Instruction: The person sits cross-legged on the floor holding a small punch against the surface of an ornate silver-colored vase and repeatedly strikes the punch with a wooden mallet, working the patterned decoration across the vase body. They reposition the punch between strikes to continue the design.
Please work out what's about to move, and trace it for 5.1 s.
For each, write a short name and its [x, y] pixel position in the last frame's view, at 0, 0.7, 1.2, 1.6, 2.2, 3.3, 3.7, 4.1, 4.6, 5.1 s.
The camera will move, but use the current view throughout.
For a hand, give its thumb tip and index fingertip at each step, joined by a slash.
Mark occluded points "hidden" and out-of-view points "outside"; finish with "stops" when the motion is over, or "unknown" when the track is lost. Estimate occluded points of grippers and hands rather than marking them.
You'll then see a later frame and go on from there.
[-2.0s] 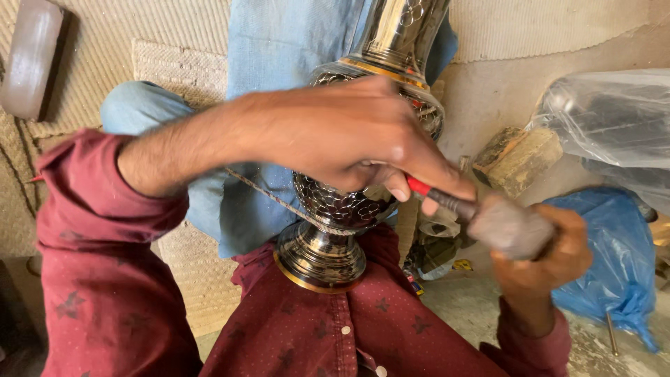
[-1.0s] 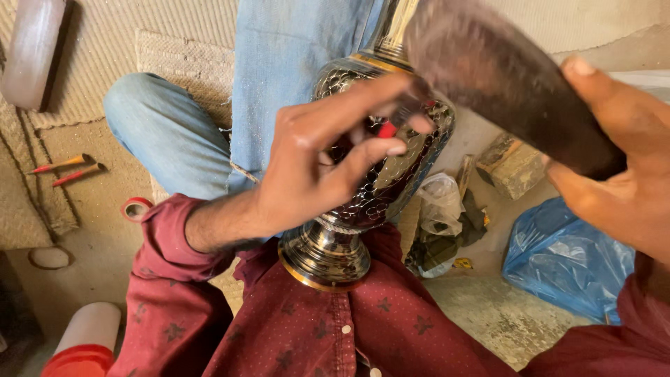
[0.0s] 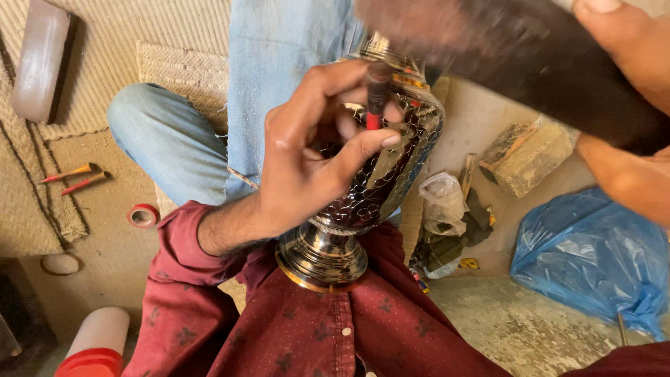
small red punch with dark handle: [376, 103] [431, 125] [452, 176] [434, 205] [443, 206] [359, 103] [378, 108] [422, 115] [440, 161] [429, 205]
dark wooden mallet: [518, 58] [577, 89] [574, 199] [511, 229] [515, 240] [563, 59] [508, 62] [574, 109] [508, 174] [553, 269]
left hand: [396, 138]/[375, 84] [413, 148]/[439, 95] [419, 190]/[492, 159] [413, 207]/[489, 213] [405, 202]/[475, 231] [385, 128]/[351, 83] [386, 133]/[372, 84] [406, 146]/[435, 86] [417, 180]/[476, 144] [393, 205]/[469, 214]
right hand: [574, 130]/[583, 80] [566, 155]/[575, 129] [523, 208]/[595, 195] [491, 216]/[550, 224] [502, 222]/[539, 231] [591, 117]/[610, 94] [572, 123]/[578, 118] [549, 164]/[558, 159] [494, 204]/[584, 185] [477, 209]/[510, 213]

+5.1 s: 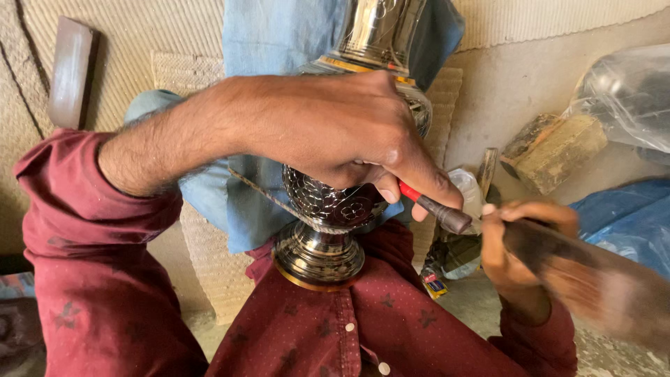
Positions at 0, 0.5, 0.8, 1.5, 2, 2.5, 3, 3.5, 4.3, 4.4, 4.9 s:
small red punch with dark handle: [428, 204] [396, 111] [390, 112] [353, 106] [401, 113] [441, 167] [435, 196] [423, 90] [435, 143] [436, 138] [422, 109]
dark wooden mallet: [581, 272] [575, 99] [628, 100] [523, 48] [517, 80] [589, 180] [502, 221] [487, 182] [542, 151] [619, 174] [542, 96]
left hand: [393, 204]/[470, 214] [385, 137]/[402, 69] [382, 140]/[400, 75] [373, 126]/[337, 81] [390, 140]/[403, 81] [402, 176]/[485, 150] [388, 189]/[462, 205] [403, 130]/[448, 61] [403, 162]/[476, 124] [406, 155]/[473, 115] [395, 122]/[441, 52]
right hand: [496, 207]/[531, 211] [546, 161]/[628, 119] [572, 157]/[613, 87] [571, 120]/[547, 52] [564, 140]/[579, 73] [512, 193]/[572, 173] [459, 212]/[496, 204] [393, 197]/[450, 159] [533, 192]/[586, 182] [547, 170]/[609, 155] [567, 159]/[615, 113]

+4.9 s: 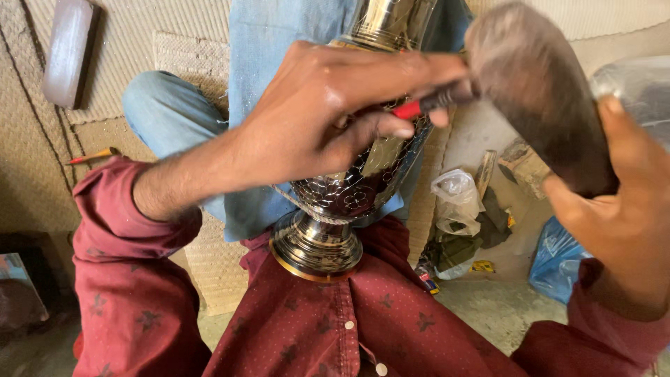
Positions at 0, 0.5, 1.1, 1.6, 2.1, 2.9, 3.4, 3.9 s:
small red punch with dark handle: [429, 102] [337, 73] [431, 101] [456, 138] [459, 153] [452, 172] [462, 125] [408, 80]
dark wooden mallet: [544, 99] [544, 95] [544, 89] [564, 152] [549, 210] [512, 206] hidden hidden
left hand: [400, 115]/[454, 43] [376, 104]/[324, 55] [421, 131]/[451, 63] [423, 167]/[499, 121] [418, 168]/[506, 148] [412, 175]/[500, 185] [407, 134]/[494, 98] [388, 108]/[411, 50]
right hand: [565, 164]/[617, 119] [585, 124]/[615, 40] [587, 147]/[597, 87] [498, 201]/[581, 178] [485, 208]/[575, 213] [489, 197]/[568, 210] unknown

